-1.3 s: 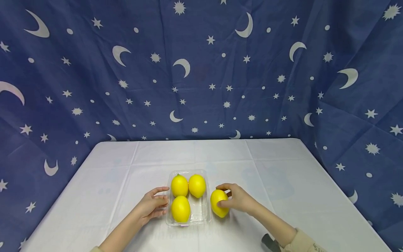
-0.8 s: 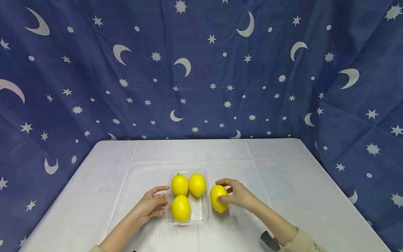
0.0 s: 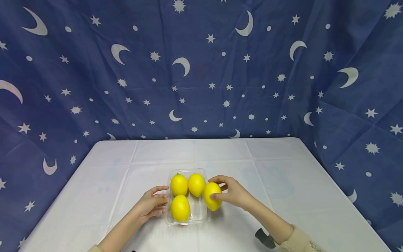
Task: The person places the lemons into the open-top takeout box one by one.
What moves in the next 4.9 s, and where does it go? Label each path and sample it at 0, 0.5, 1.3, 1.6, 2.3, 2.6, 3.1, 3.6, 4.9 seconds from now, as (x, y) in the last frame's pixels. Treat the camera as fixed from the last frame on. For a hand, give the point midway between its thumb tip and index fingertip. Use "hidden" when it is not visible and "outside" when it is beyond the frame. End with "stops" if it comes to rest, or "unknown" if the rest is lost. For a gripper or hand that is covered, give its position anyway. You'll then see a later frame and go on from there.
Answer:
yellow lemon: (213, 197) (207, 198) (203, 201) (201, 202) (197, 207) stops
right hand: (209, 190) (203, 191) (199, 194) (196, 195) (193, 200) (193, 199) (190, 206) (191, 205) (217, 187)

